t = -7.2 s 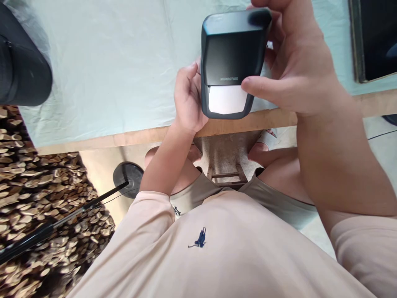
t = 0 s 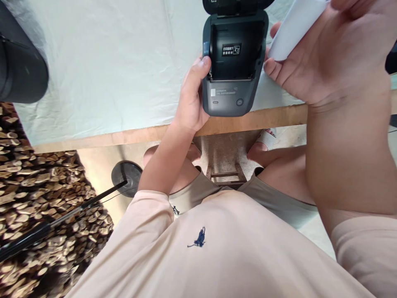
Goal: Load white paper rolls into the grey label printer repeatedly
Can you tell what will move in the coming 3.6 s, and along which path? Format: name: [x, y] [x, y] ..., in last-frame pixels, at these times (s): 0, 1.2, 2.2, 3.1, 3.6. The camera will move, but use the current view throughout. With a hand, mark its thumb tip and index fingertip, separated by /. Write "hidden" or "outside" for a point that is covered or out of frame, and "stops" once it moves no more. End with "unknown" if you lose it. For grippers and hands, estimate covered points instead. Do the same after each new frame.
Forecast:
white paper roll: [297, 27] [267, 20] [239, 54] [238, 72] [238, 75]
left hand: [208, 57]/[230, 53] [213, 62]/[227, 52] [215, 65]/[225, 53] [233, 85]/[227, 52] [233, 92]/[229, 44]
right hand: outside/[288, 1] [301, 40]/outside [260, 59]/[255, 44] [303, 11]/outside [276, 41]/outside

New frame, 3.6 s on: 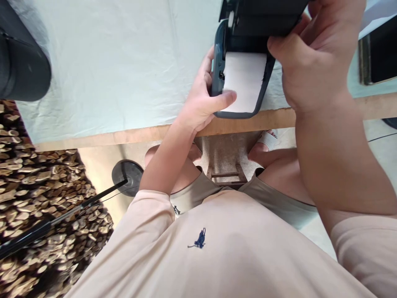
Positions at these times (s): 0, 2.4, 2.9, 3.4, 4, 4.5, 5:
grey label printer: [243, 60] [246, 68] [246, 69] [234, 60] [236, 61] stops
white paper roll: [243, 76] [248, 72] [248, 76] [297, 30] [302, 36] [292, 49] hidden
left hand: [238, 92]/[235, 44] [224, 62]/[240, 54] [229, 67]/[239, 53] [212, 51]/[242, 49] [218, 52]/[248, 42] [215, 53]/[241, 50] [214, 54]/[238, 53]

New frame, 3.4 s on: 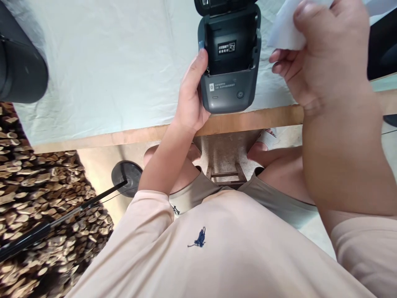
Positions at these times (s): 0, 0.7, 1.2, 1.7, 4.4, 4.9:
grey label printer: [229, 58] [232, 59] [233, 57] [232, 58] [233, 60] [236, 65]
white paper roll: [292, 26] [297, 33] [287, 46] hidden [274, 55] [274, 55]
white paper roll: [380, 7] [380, 7] [380, 7] [380, 7] hidden [252, 48]
left hand: [207, 50]/[237, 47] [212, 50]/[243, 40] [210, 51]/[236, 48] [209, 53]/[233, 51] [212, 52]/[231, 50] [221, 56]/[235, 47]
right hand: [313, 10]/outside [283, 58]/[307, 12] [279, 65]/[294, 3] unknown

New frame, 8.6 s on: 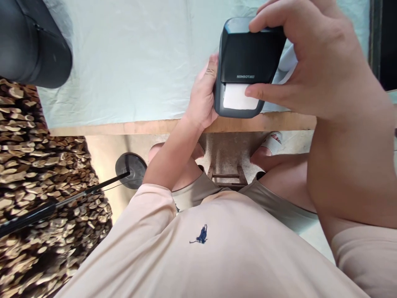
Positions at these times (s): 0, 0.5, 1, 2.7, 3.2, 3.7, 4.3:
grey label printer: [248, 68] [252, 72] [254, 75] [250, 64] [249, 66] stops
white paper roll: [287, 60] [287, 60] hidden hidden hidden hidden [255, 60]
white paper roll: [239, 96] [252, 76] [254, 80] [342, 32] stops
left hand: [217, 57]/[242, 58] [225, 57]/[258, 54] [233, 64]/[258, 56] [227, 52]/[255, 35] [226, 56]/[247, 46] [225, 66]/[239, 58] [233, 58]/[254, 53]

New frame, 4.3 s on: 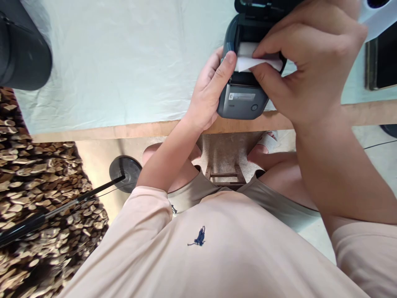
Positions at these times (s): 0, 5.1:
grey label printer: [250, 66] [259, 61]
white paper roll: [254, 57] [248, 94]
left hand: [233, 55]/[256, 49] [220, 64]/[232, 65]
right hand: [261, 78]/[258, 55] [254, 91]/outside

